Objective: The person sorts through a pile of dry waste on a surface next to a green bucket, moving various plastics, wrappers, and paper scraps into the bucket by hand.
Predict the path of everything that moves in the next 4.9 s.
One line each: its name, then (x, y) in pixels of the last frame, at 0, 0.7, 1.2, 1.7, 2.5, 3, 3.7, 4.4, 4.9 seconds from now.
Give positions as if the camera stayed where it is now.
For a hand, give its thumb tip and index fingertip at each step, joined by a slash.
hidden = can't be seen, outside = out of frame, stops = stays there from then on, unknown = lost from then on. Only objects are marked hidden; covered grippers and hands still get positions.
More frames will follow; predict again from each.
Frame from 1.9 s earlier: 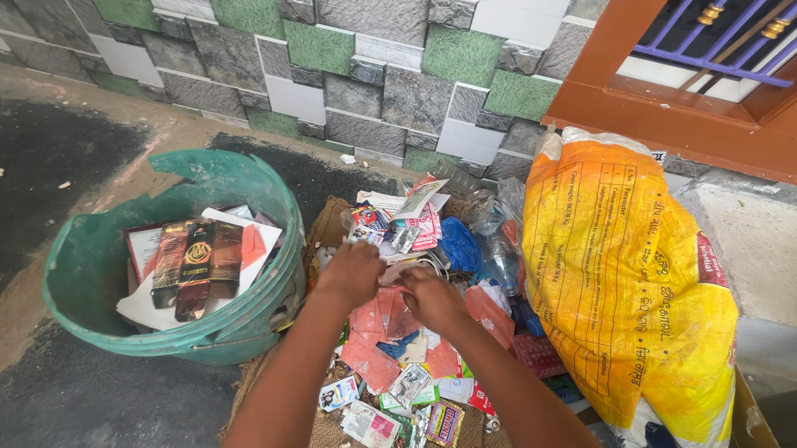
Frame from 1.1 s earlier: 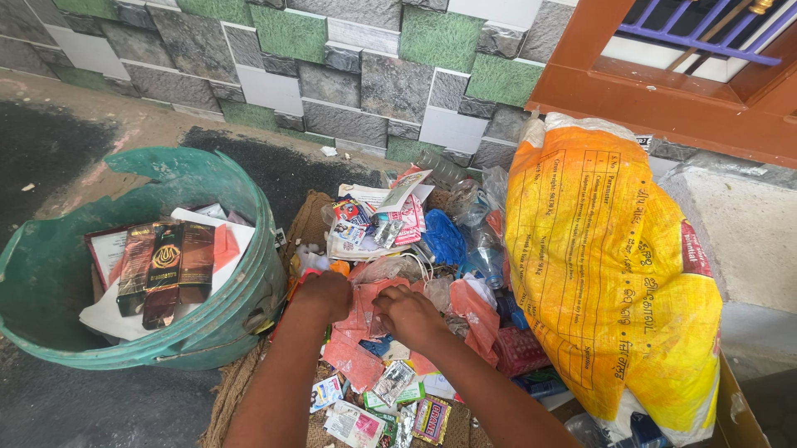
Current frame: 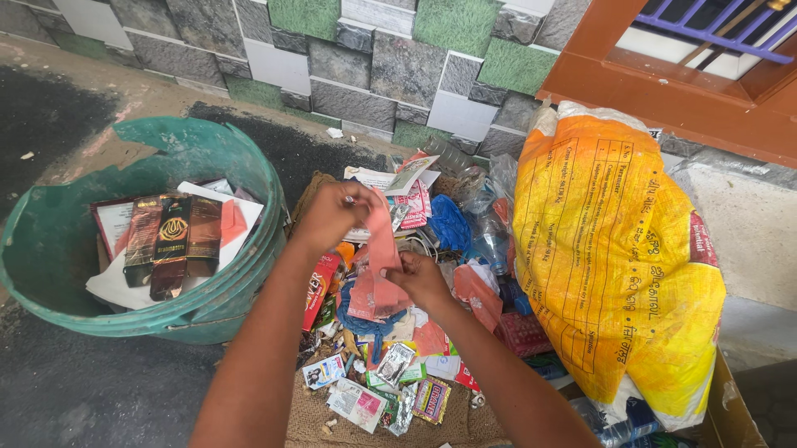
long salmon-pink scrap: (377, 261) (166, 178) (166, 217) (202, 230) stops
white paper sheet: hidden hidden hidden hidden hidden hidden (374, 349) (344, 222) (172, 195)
left hand: (365, 212)/(377, 207) (133, 174)/(91, 137) (119, 219)/(107, 218) (123, 226)/(107, 201) (366, 229)/(370, 219) (363, 236)/(367, 227) (367, 267)/(369, 251) (325, 208)/(318, 186) (129, 211)/(112, 207)
right hand: (385, 273)/(385, 270) (278, 241)/(275, 209) (220, 283)/(218, 221) (223, 281)/(221, 226) (363, 349)/(356, 328) unknown

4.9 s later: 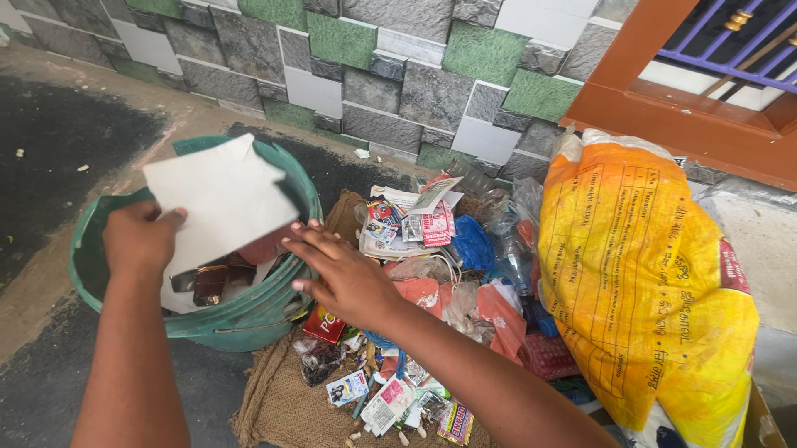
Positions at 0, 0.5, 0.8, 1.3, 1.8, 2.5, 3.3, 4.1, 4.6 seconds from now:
white paper sheet: (220, 202) (234, 235) (225, 233) (224, 234) (206, 247) stops
salmon-pink scrap with white marks: (421, 296) (421, 296) (421, 296) (421, 296) (421, 296) (421, 303) (423, 285) (405, 263) (292, 168)
left hand: (184, 214)/(169, 210) (208, 235)/(180, 210) (268, 268)/(245, 245) (261, 270)/(246, 246) (335, 202)/(338, 193) (399, 308)/(403, 295) (407, 263)/(412, 260) (389, 257)/(387, 248) (263, 168)/(263, 159)
right hand: (293, 284)/(286, 239) (301, 264)/(292, 247) (311, 265)/(295, 245) (315, 280)/(293, 245) (436, 311)/(429, 280) (440, 327)/(436, 286) (439, 324)/(441, 287) (415, 263)/(424, 258) (345, 259)/(353, 223)

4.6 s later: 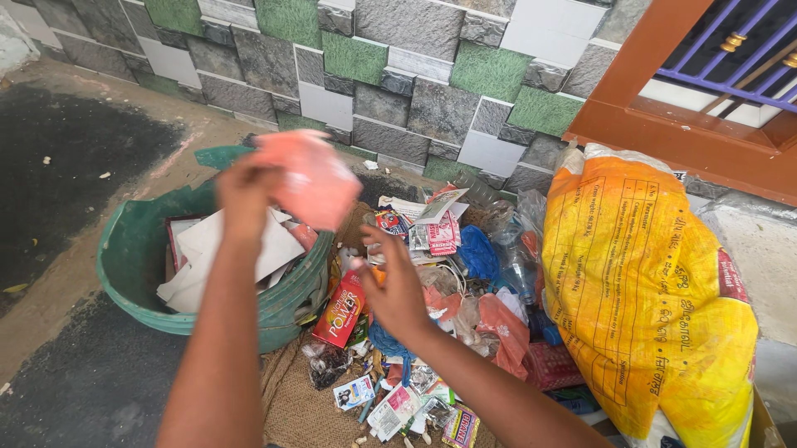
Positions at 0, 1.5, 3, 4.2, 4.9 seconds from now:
salmon-pink scrap with white marks: (309, 178) (275, 251) (285, 241) stops
crumpled dark blue plastic bag: (387, 341) (387, 341) (387, 341) (407, 300) (279, 191)
left hand: (281, 178)/(281, 169) (271, 303)/(273, 272) (388, 313)/(394, 303) (410, 281)/(415, 268) (241, 183)/(245, 174)
right hand: (358, 264)/(365, 230) (304, 303)/(303, 255) (440, 318)/(437, 295) (430, 299)/(435, 287) (335, 255)/(333, 227)

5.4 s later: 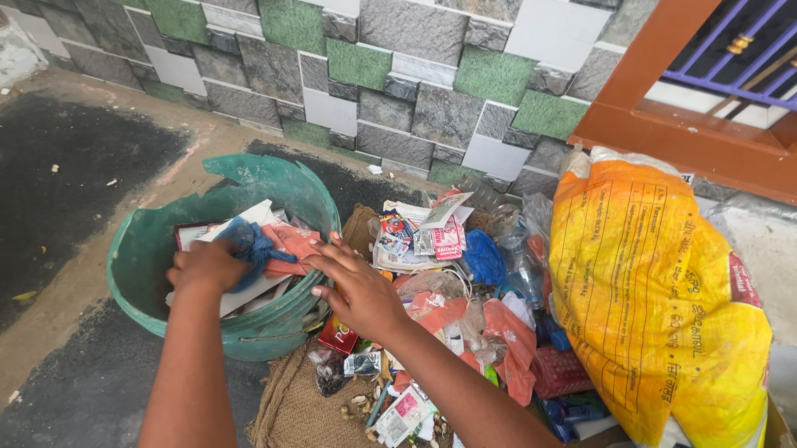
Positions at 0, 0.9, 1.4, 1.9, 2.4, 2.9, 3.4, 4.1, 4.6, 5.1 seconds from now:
crumpled dark blue plastic bag: (250, 250) (252, 266) (269, 263) (251, 269) stops
torn salmon-pink strip: (436, 315) (436, 315) (436, 315) (436, 315) (436, 315) (470, 297) (479, 290) (435, 276) (262, 191) (182, 205)
left hand: (248, 272)/(232, 245) (264, 315)/(260, 293) (260, 251)/(255, 248) (393, 256)/(398, 247) (402, 329)/(406, 316) (409, 332)/(415, 311) (439, 291)/(435, 281) (421, 239)/(416, 236) (236, 169)/(222, 158) (180, 205)/(171, 198)
right hand: (314, 291)/(308, 261) (317, 295)/(309, 267) (345, 288)/(318, 257) (440, 314)/(431, 297) (446, 342)/(438, 317) (451, 331)/(450, 328) (455, 309)/(456, 302) (411, 297)/(410, 294) (350, 266)/(350, 235) (315, 294)/(305, 263)

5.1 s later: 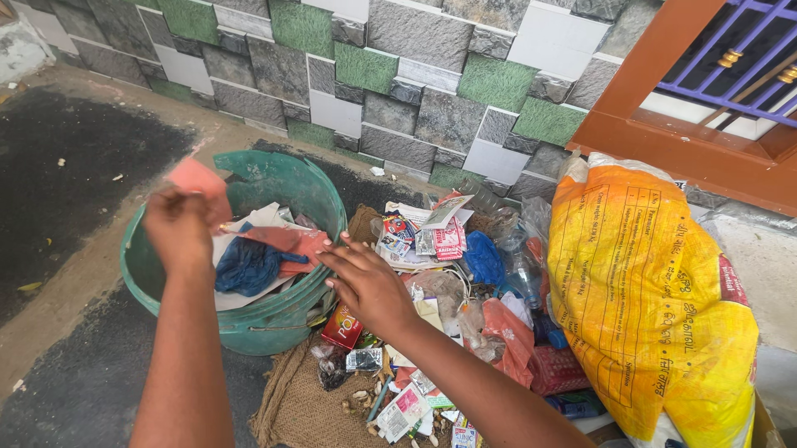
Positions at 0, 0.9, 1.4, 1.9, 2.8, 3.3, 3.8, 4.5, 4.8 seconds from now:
torn salmon-pink strip: (212, 193) (267, 232) (284, 225) stops
red POWER packet: (344, 325) (344, 325) (344, 325) (344, 325) (359, 301) (408, 269) (423, 196) (217, 224) (220, 268)
left hand: (199, 197)/(191, 190) (273, 296)/(267, 250) (274, 240)/(277, 230) (410, 263)/(414, 256) (378, 298)/(376, 269) (407, 300)/(405, 240) (424, 218)/(410, 153) (246, 224)/(185, 193) (227, 233)/(191, 218)
right hand: (329, 282)/(321, 253) (348, 280)/(329, 250) (357, 292)/(340, 255) (427, 349)/(419, 302) (430, 350)/(424, 304) (429, 352)/(427, 306) (411, 295)/(409, 264) (349, 288)/(327, 248) (349, 292)/(327, 246)

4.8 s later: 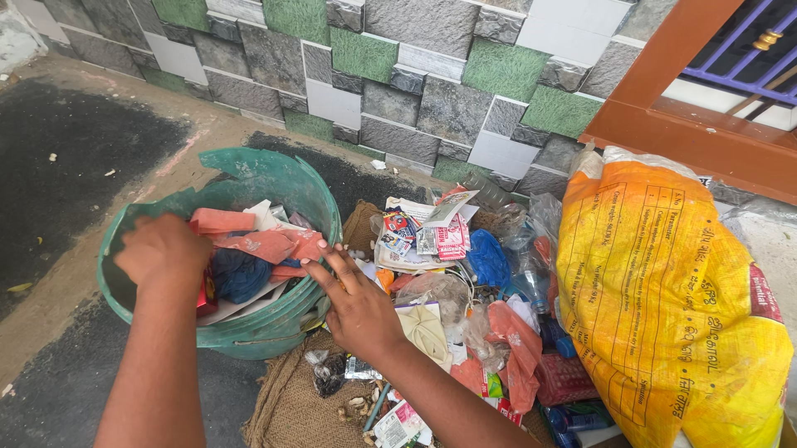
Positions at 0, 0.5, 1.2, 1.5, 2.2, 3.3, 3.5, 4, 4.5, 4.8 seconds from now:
red POWER packet: (203, 276) (189, 267) (182, 274) (192, 277) stops
cream rubber glove: (425, 332) (425, 332) (425, 332) (425, 332) (425, 332) (451, 283) (430, 251) (298, 195) (267, 214) (271, 218)
left hand: (206, 241)/(168, 226) (228, 290)/(219, 287) (237, 257)/(224, 248) (331, 189)/(304, 199) (357, 209)/(340, 164) (424, 284)/(430, 281) (410, 252)/(415, 243) (259, 201)/(263, 189) (265, 214)/(264, 202) (268, 231)/(255, 212)
right hand: (334, 307)/(308, 260) (333, 307)/(307, 260) (345, 309)/(313, 263) (408, 324)/(393, 282) (469, 351)/(475, 318) (468, 346)/(471, 308) (426, 301)/(439, 259) (307, 316)/(307, 268) (310, 314)/(317, 271) (310, 315)/(315, 272)

